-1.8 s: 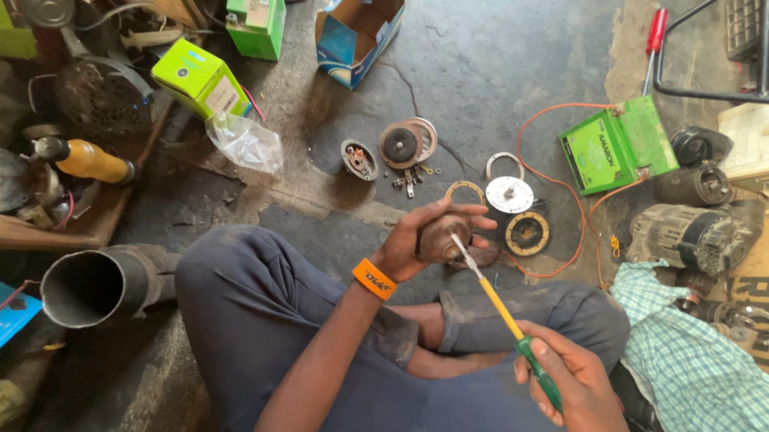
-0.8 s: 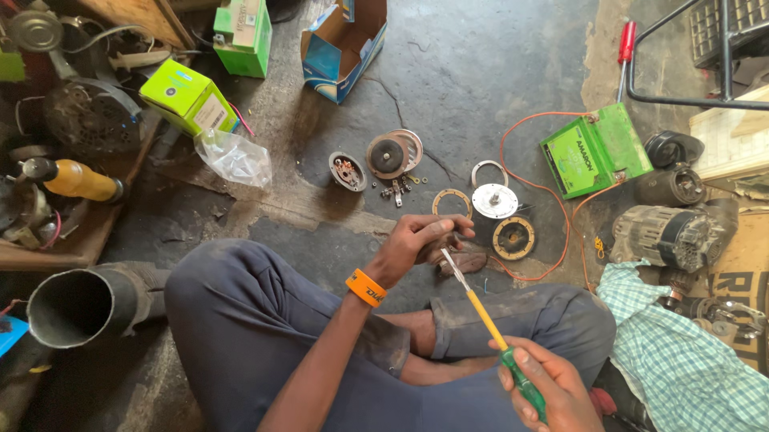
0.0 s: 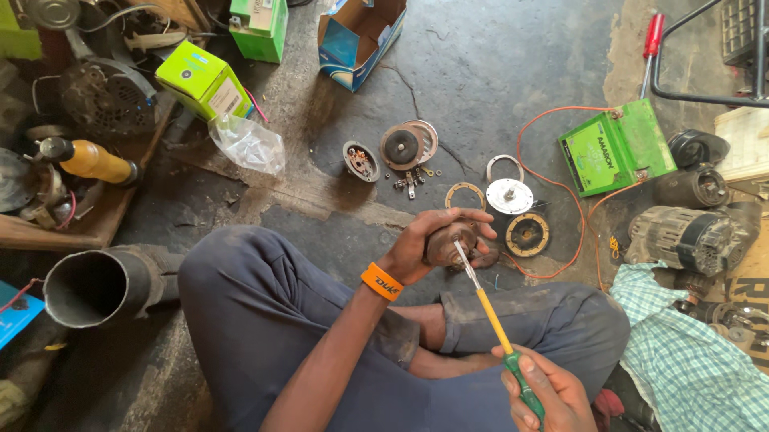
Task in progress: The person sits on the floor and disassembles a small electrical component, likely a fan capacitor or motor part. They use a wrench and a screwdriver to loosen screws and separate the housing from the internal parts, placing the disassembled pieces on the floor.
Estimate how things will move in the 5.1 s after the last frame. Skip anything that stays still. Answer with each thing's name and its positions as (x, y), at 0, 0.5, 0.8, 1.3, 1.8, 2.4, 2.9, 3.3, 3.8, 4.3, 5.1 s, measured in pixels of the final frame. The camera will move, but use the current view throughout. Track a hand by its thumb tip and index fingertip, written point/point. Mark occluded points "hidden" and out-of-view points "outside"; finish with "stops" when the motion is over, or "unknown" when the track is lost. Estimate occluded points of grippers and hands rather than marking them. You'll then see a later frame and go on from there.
screwdriver with green handle and yellow shaft: (502, 336) (505, 334) (504, 335) (513, 347) (512, 345) (514, 333) (522, 343) (508, 353) (506, 352) (498, 353) (505, 354)
round rusty metal housing: (451, 244) (453, 247) (453, 247) (460, 256) (453, 265) (446, 264) (459, 260) (464, 257) (467, 257) (466, 253) (463, 262)
left hand: (453, 210)/(490, 220) (456, 212)/(491, 222) (459, 216)/(488, 223) (475, 236)/(492, 248) (466, 242)/(463, 262) (460, 240)/(460, 263) (470, 228)/(481, 261) (467, 225)/(496, 245) (468, 222)/(498, 244) (467, 228)/(498, 243) (470, 235)/(487, 258)
right hand: (527, 365)/(497, 352) (533, 364)/(501, 353) (534, 365)/(502, 356) (549, 398)/(513, 370) (538, 374)/(506, 358) (529, 368)/(531, 337) (544, 372)/(534, 352) (537, 384)/(504, 369) (535, 383)/(501, 368) (527, 393)/(492, 376) (535, 388)/(500, 369)

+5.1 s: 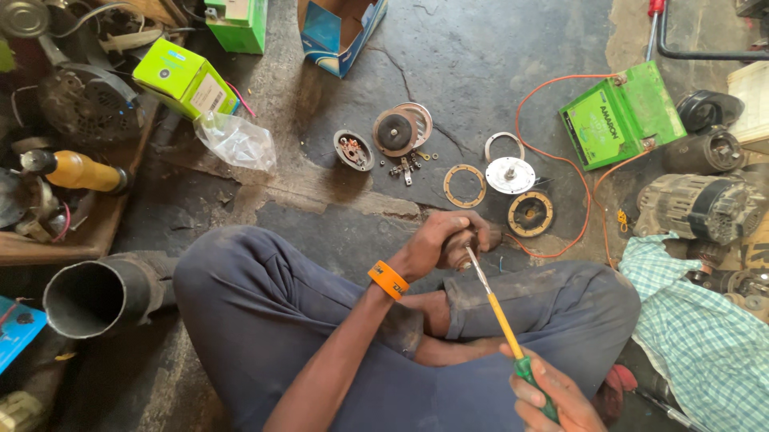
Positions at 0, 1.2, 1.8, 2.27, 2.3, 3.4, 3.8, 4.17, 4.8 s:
screwdriver with green handle and yellow shaft: (509, 336) (517, 321) (537, 317) (532, 343) (528, 342) (518, 347) (530, 333) (514, 342) (517, 332)
left hand: (463, 220)/(483, 242) (454, 217)/(468, 238) (459, 228)/(471, 245) (469, 234)/(489, 246) (470, 235)/(489, 247) (470, 233)/(477, 232) (469, 226)/(477, 228) (462, 220)/(478, 226) (459, 219)/(479, 223)
right hand: (541, 368)/(505, 351) (548, 344)/(517, 333) (546, 347)/(551, 313) (561, 373)/(536, 347) (558, 374)/(530, 349) (549, 387)/(512, 365) (554, 370)/(554, 333) (543, 387)/(515, 361) (536, 387)/(530, 351)

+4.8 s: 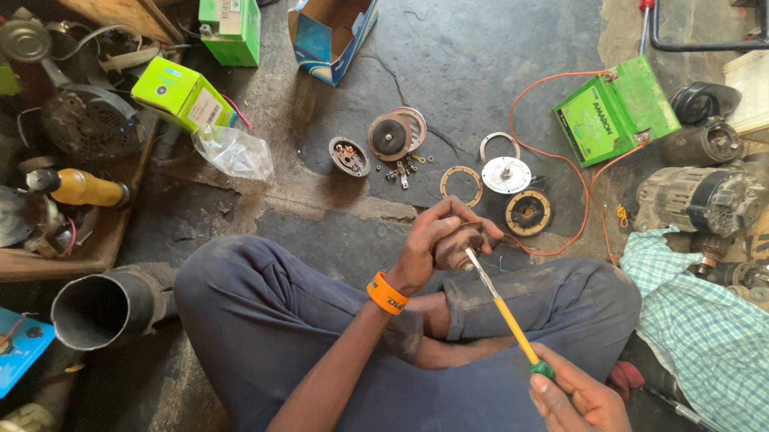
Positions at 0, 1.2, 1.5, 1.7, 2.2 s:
screwdriver with green handle and yellow shaft: (518, 332) (534, 336) (526, 342) (532, 324) (523, 349)
round rusty metal housing: (459, 246) (457, 251) (461, 252) (456, 249) (472, 257)
left hand: (452, 220)/(472, 224) (461, 229)/(468, 238) (462, 229)/(474, 238) (459, 226)/(472, 235) (461, 274)/(473, 251)
right hand: (538, 387)/(531, 351) (562, 375)/(561, 337) (550, 384)/(536, 352) (562, 368)/(563, 332) (547, 384)/(525, 367)

